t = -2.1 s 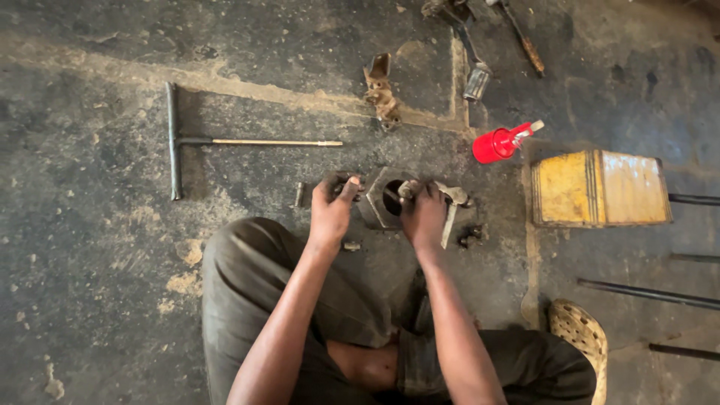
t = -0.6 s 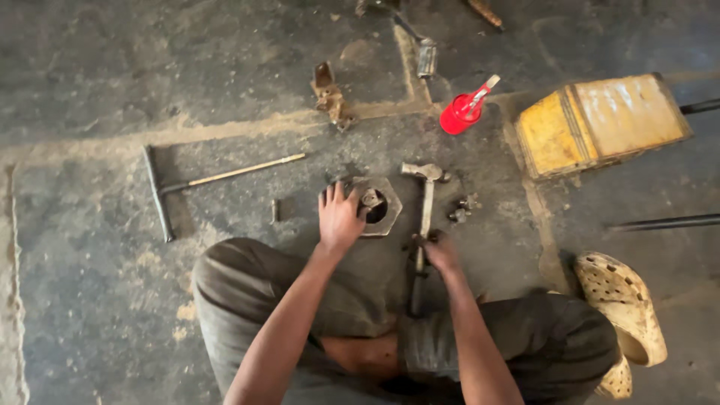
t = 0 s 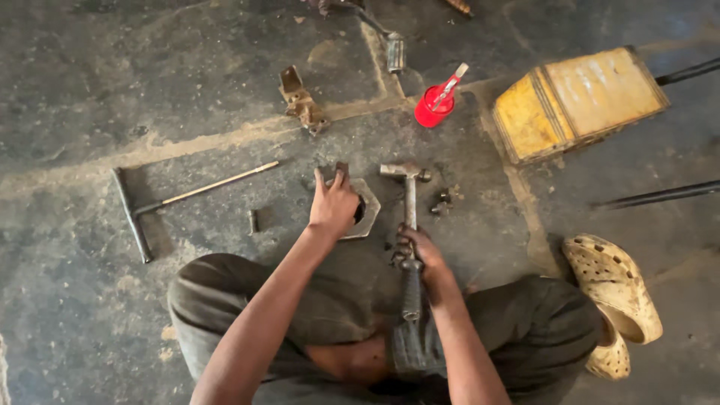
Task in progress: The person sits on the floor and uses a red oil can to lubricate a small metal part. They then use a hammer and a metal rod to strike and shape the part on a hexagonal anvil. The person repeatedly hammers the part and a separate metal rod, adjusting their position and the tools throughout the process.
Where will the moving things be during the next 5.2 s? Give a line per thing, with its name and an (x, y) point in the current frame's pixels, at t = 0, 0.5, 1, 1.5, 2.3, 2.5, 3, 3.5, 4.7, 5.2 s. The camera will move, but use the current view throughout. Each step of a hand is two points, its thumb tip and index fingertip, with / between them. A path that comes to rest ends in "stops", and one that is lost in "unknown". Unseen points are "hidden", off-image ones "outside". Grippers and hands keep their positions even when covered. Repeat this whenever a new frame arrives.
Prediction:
ball-peen hammer: (411, 225) (427, 191) (400, 214) (483, 215) (537, 237) (569, 258) (439, 205) (456, 203) (400, 212) (411, 208)
left hand: (347, 212)/(345, 193) (318, 211)/(293, 191) (345, 239)/(306, 203) (341, 235)/(306, 201) (339, 233)/(307, 200) (339, 234)/(310, 198) (336, 232)/(306, 197) stops
right hand: (402, 228)/(405, 230) (421, 231)/(428, 231) (417, 245)/(419, 233) (449, 221)/(452, 220) (450, 227)/(455, 218) (436, 230)/(443, 220) (431, 232)/(435, 228) (427, 236)/(431, 225) (411, 239)/(418, 231) (409, 233)/(414, 220)

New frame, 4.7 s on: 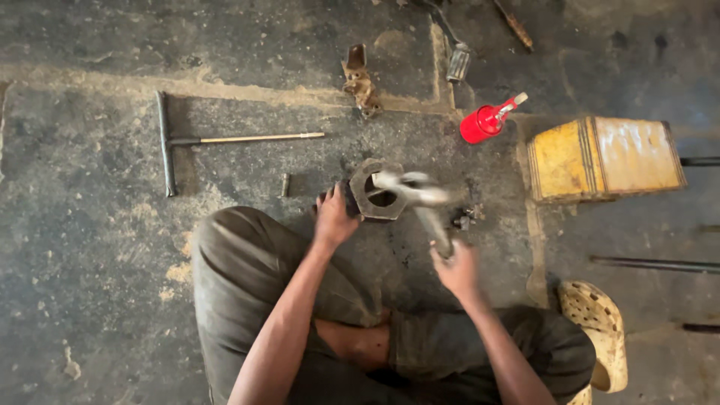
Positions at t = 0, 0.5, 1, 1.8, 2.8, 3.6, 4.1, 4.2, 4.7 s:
ball-peen hammer: (429, 219) (441, 218) (479, 220) (524, 227) (517, 229) (533, 232) (534, 230) (534, 229) (568, 249)
T-handle socket wrench: (227, 139) (227, 139) (227, 139) (223, 121) (300, 118) (446, 150) (444, 155) (451, 172) (456, 179)
left hand: (360, 218)/(340, 182) (361, 218)/(342, 179) (296, 153)/(293, 159) (158, 106)/(140, 101) (306, 94)/(305, 81) (442, 126)/(434, 122) (445, 142)/(436, 144) (455, 160)/(439, 166) (463, 170)/(443, 185)
right hand: (433, 247)/(441, 242) (433, 241)/(440, 230) (453, 246)/(458, 244) (478, 239)/(492, 236) (475, 241)/(486, 241) (494, 240)/(503, 242) (493, 238)/(504, 238) (492, 239)/(503, 237) (516, 260)/(528, 263)

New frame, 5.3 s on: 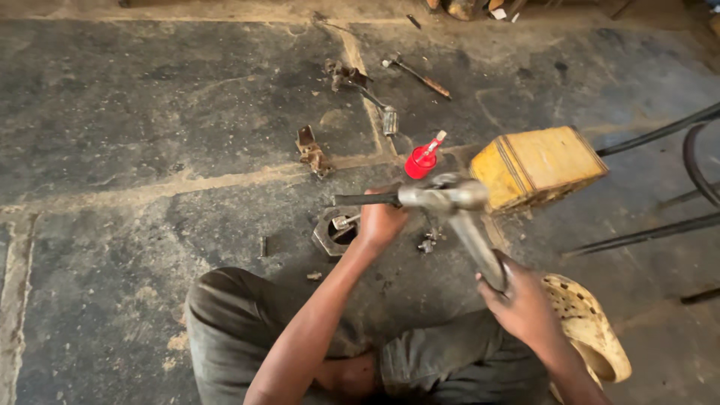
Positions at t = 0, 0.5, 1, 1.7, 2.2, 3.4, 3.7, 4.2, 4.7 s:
ball-peen hammer: (472, 239) (645, 232) (554, 295) (487, 252) (469, 241) (664, 284) (666, 217) (670, 282) (446, 233)
T-handle socket wrench: (374, 207) (377, 198) (379, 200) (372, 208) (375, 207) (382, 201) (383, 201) (376, 199) (381, 222)
left hand: (406, 203)/(405, 195) (405, 199)/(404, 191) (403, 204)/(404, 194) (402, 212)/(400, 198) (401, 200)/(401, 191) (402, 204)/(400, 200) (403, 202)/(402, 198) (398, 203)/(399, 193) (405, 222)/(404, 208)
right hand: (480, 284)/(484, 263) (546, 257)/(562, 248) (496, 311)/(509, 312) (471, 286)/(478, 278) (475, 295)/(480, 281) (565, 269)/(588, 268) (533, 257)/(543, 247) (574, 279)/(599, 284) (448, 269)/(455, 251)

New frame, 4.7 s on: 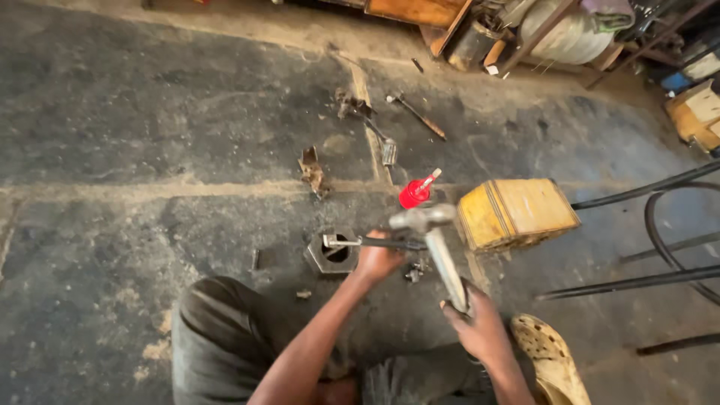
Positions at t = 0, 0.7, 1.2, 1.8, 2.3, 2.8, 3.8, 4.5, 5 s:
ball-peen hammer: (442, 261) (487, 307) (396, 292) (396, 265) stops
T-handle socket wrench: (376, 243) (304, 196) (233, 255) (217, 299) (82, 340) (185, 351) (230, 362) (324, 305) (322, 313)
small square metal block with hole: (330, 241) (356, 239) (358, 269) (354, 315) (456, 349) (388, 359) (366, 395) hidden hidden
left hand: (399, 245)/(399, 232) (316, 173)/(316, 173) (136, 217)/(168, 249) (90, 275)/(143, 303) outside (51, 317)/(101, 346) (127, 326)/(158, 347) (363, 297)/(353, 302) (377, 307)/(368, 304)
right hand: (442, 296)/(450, 279) (460, 333)/(470, 329) (383, 288)/(388, 289) (399, 299)/(363, 285) (435, 344)/(436, 339) (404, 367)/(382, 343) (382, 365)/(355, 341) (395, 324)/(392, 305) (373, 327)/(391, 321)

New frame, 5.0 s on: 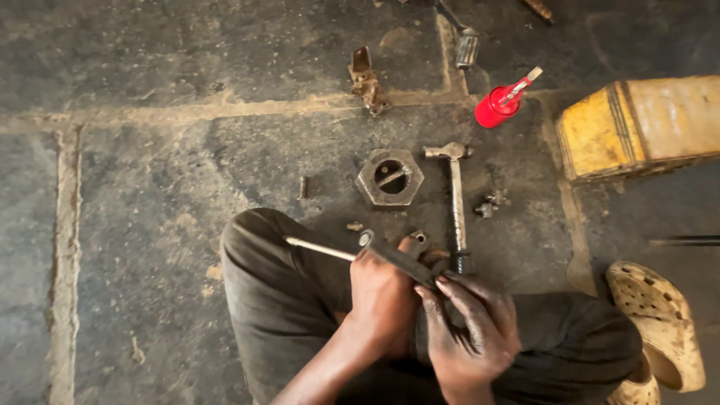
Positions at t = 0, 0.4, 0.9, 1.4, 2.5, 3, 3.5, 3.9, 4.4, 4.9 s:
T-handle socket wrench: (366, 262) (367, 271) (363, 272) (361, 274) (370, 277) (371, 279) (365, 279) (367, 274) (371, 276) (253, 140)
small square metal block with hole: hidden hidden hidden hidden (459, 326) (451, 323) (442, 320) hidden hidden hidden
left hand: (431, 261)/(420, 256) (416, 262)/(400, 261) (411, 269)/(400, 266) (410, 273)/(395, 271) (410, 303)/(406, 286) (409, 297)/(406, 281) (413, 297)/(397, 282) (415, 292)/(407, 276) (428, 291)/(406, 281) (305, 104)/(299, 112)
right hand: (421, 288)/(442, 285) (399, 299)/(412, 304) (389, 307)/(407, 302) (424, 296)/(436, 276) (422, 315)/(425, 293) (422, 307)/(422, 291) (410, 301)/(408, 288) (424, 298)/(416, 289) (476, 299)/(463, 273) (449, 243)/(454, 230)

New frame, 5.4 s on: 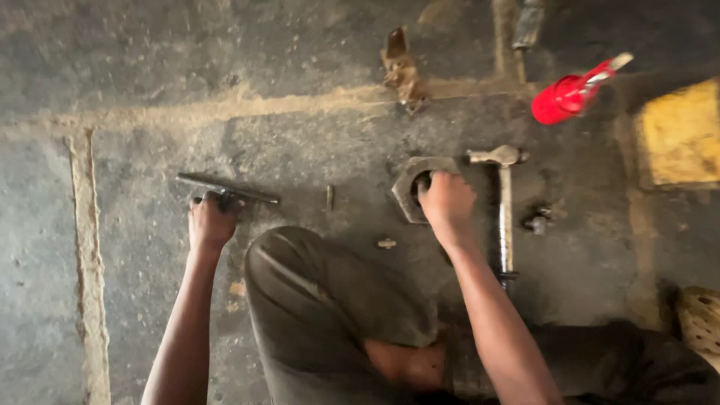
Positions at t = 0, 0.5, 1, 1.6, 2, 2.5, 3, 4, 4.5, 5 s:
T-handle socket wrench: (216, 214) (215, 239) stops
small square metal block with hole: hidden hidden outside outside (424, 287) (363, 170) (368, 159) (379, 137) stops
small square metal block with hole: (463, 257) (463, 257) (463, 257) (463, 257) (463, 257) (458, 244) (436, 223) (374, 165) (374, 165) hidden
short metal pin: (444, 198) (454, 205) outside outside hidden hidden hidden hidden hidden hidden
dark metal cross joint: (538, 219) (538, 219) (538, 219) (538, 219) (538, 219) (538, 219) (538, 219) (538, 219) (572, 202) (484, 203)
left hand: (241, 201)/(218, 197) (283, 228)/(256, 206) outside outside/(490, 395) (439, 315)/(438, 309) (361, 165)/(362, 153) (343, 176)/(333, 161) (339, 161)/(294, 141) (366, 151)/(322, 131) (372, 151)/(343, 136)
right hand: (421, 179)/(436, 186) (471, 203)/(475, 199) outside/(526, 393) outside (478, 330)/(502, 310) (449, 255)/(448, 236) (400, 252)/(387, 230) (415, 189)/(424, 184) (558, 193)/(572, 184) (492, 215)/(476, 181)

